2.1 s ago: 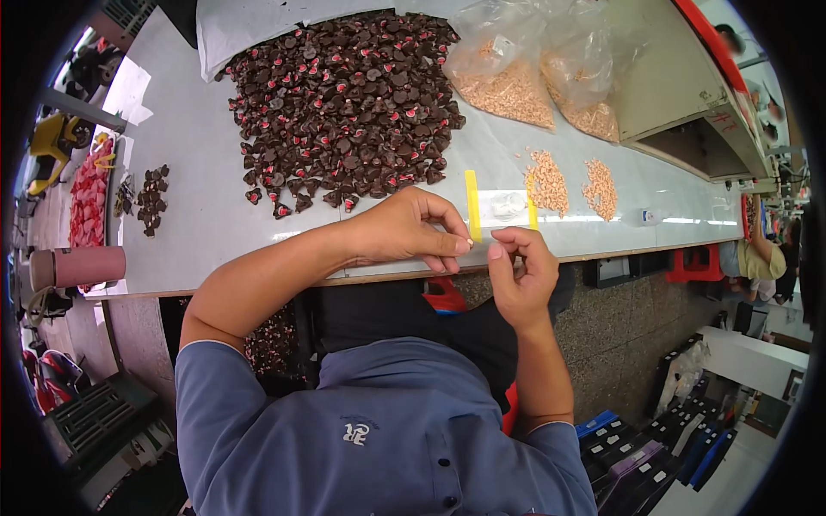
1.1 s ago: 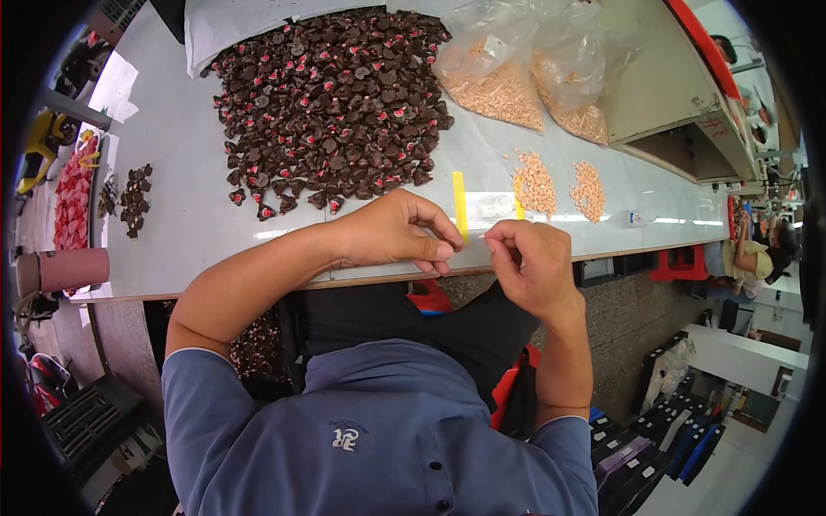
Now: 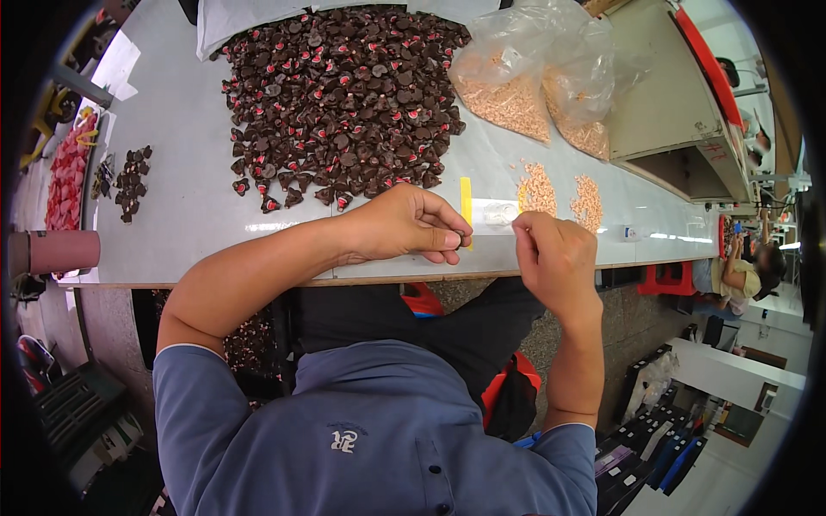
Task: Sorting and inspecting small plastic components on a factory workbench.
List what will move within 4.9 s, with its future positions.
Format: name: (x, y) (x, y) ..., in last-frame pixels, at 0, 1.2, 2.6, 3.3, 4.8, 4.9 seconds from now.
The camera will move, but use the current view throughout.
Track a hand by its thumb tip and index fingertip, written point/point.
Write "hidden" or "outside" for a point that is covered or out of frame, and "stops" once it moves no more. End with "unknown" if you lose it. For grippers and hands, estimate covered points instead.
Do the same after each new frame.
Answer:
dark brown plastic piece: (465, 240) (448, 244) (448, 255) stops
left hand: (458, 240)/(466, 233) (443, 242)/(448, 236) (452, 248)/(448, 253) stops
right hand: (519, 230)/(523, 229) (601, 225)/(601, 224) (466, 251)/(468, 241) (466, 249)/(461, 229) (514, 231)/(518, 229) (519, 228)/(523, 227)

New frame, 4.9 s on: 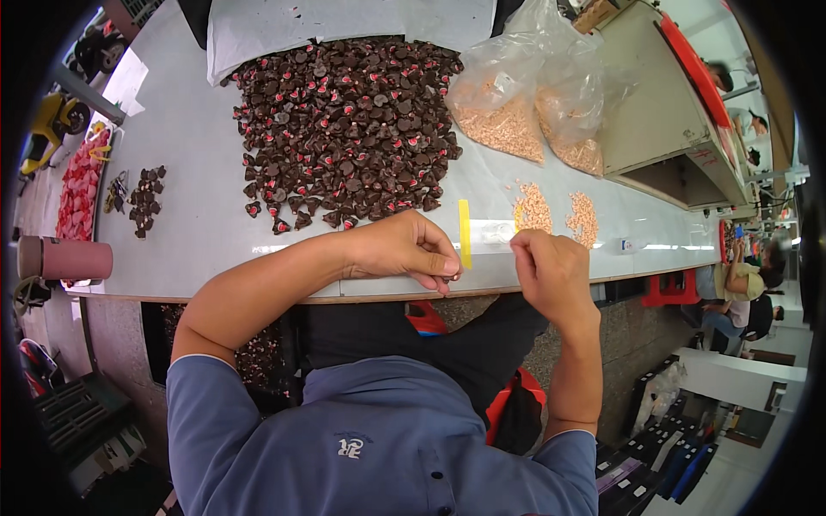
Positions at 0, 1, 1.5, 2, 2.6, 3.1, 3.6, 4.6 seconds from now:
dark brown plastic piece: (454, 275) (461, 262) (457, 262) (447, 270) (360, 169) hidden hidden hidden
dark brown plastic piece: (253, 209) (253, 209) (253, 209) (253, 209) (253, 209) (253, 209) (290, 237) (429, 263)
tiny peach plastic insert: (510, 243) (485, 257) (460, 257) hidden hidden hidden hidden hidden
left hand: (456, 266)/(456, 271) (457, 257)/(465, 254) (456, 259)/(463, 254) (448, 268)/(454, 265) (358, 184)/(365, 160) (205, 197)/(201, 178) (270, 237)/(289, 224) (412, 257)/(424, 245)
right hand: (518, 246)/(521, 245) (499, 256)/(501, 255) (472, 259)/(475, 255) (466, 257)/(481, 250) (568, 233)/(569, 234) (556, 225)/(558, 228) (554, 227)/(556, 230) (544, 238)/(546, 229)

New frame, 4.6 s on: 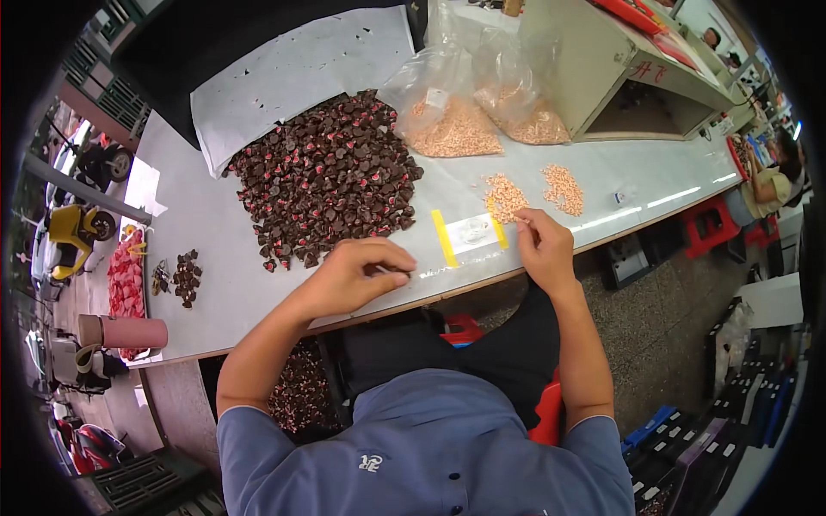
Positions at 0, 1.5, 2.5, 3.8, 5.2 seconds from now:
dark brown plastic piece: (408, 273) (437, 278) (438, 288) (440, 268) (437, 263)
tiny peach plastic insert: (515, 215) (498, 257) (441, 282) (488, 228) (441, 260)
left hand: (398, 274)/(406, 261) (433, 278)/(439, 275) (438, 281)/(440, 283) (438, 267)/(447, 261) (435, 264)/(443, 258)
right hand: (525, 220)/(524, 212) (503, 255)/(511, 257) (449, 282)/(453, 278) (499, 228)/(499, 226) (450, 266)/(449, 264)

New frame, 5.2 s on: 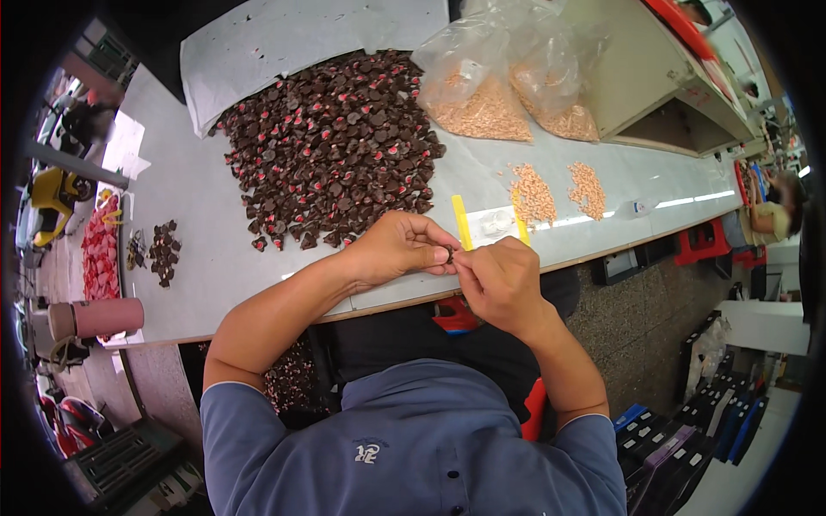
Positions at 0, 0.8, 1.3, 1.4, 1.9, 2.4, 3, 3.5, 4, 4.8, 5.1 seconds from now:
dark brown plastic piece: (449, 255) (443, 261) (450, 271) (446, 274) (447, 272) (447, 282) (458, 268) (453, 265) (453, 263) (430, 275) (428, 260)
tiny peach plastic insert: hidden (572, 203) (495, 249) (462, 259) (455, 267) (451, 274) (508, 219) (505, 220) (457, 258) hidden hidden
left hand: (446, 255)/(453, 248) (440, 260)/(443, 256) (446, 269)/(451, 264) (445, 271)/(449, 267) (444, 269)/(445, 269) (447, 276)/(447, 277) (448, 272)/(461, 267) (449, 266)/(459, 260) (448, 260)/(457, 254) (428, 271)/(435, 267) (426, 262)/(433, 257)
right hand: (463, 261)/(464, 259) (576, 207)/(580, 209) (509, 245)/(514, 240) (475, 258)/(478, 250) (469, 267)/(470, 252) (458, 277)/(462, 270) (518, 221)/(521, 219) (517, 222)/(521, 220) (469, 259)/(472, 254) (442, 263)/(453, 248) (525, 226)/(532, 223)

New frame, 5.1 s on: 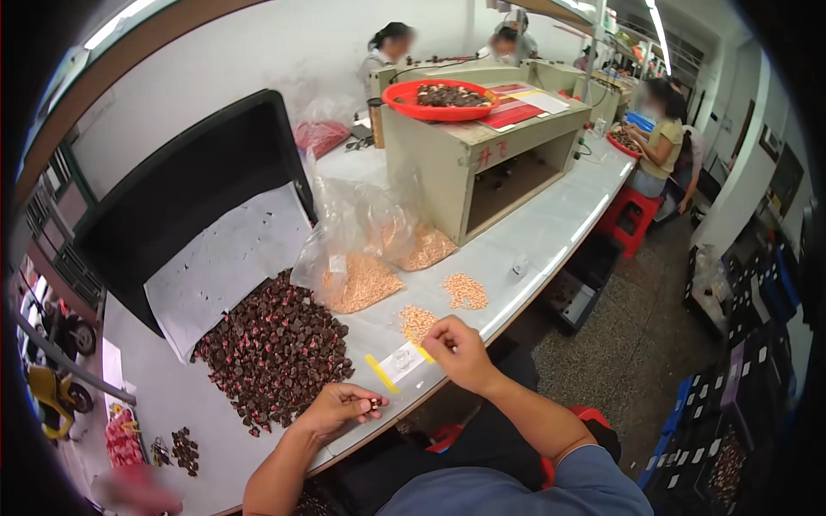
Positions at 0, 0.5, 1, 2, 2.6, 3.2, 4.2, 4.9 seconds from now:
small white glue bottle: (519, 270) (519, 270) (519, 270) (468, 308) (420, 347) (416, 348) (507, 286) (520, 264)
left hand: (371, 405)/(379, 400) (269, 389)/(255, 372) (207, 454)/(187, 445) (230, 390)/(203, 375) (235, 360)/(209, 347) unknown
right hand: (422, 348)/(427, 343) (538, 291)/(539, 287) (547, 274)/(552, 268) (471, 312)/(472, 300) (438, 345)/(421, 333) (436, 343)/(421, 332) (499, 287)/(505, 277) (544, 297)/(558, 291)

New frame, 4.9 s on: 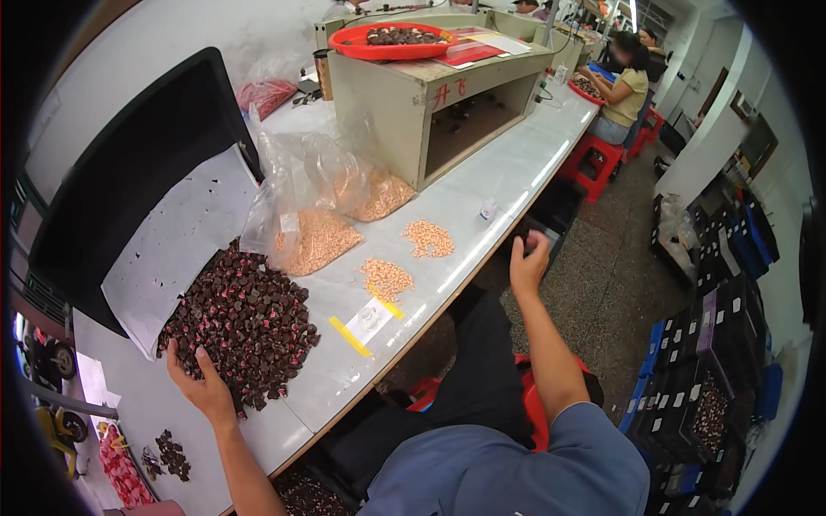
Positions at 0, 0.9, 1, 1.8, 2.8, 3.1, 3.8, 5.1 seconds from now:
right hand: (515, 241)/(529, 235) (459, 336)/(462, 335) (463, 351)/(465, 349) (445, 306)/(450, 310) (384, 363)/(384, 360) (406, 401)/(387, 390) (417, 382)/(407, 365) (423, 393)/(413, 380)

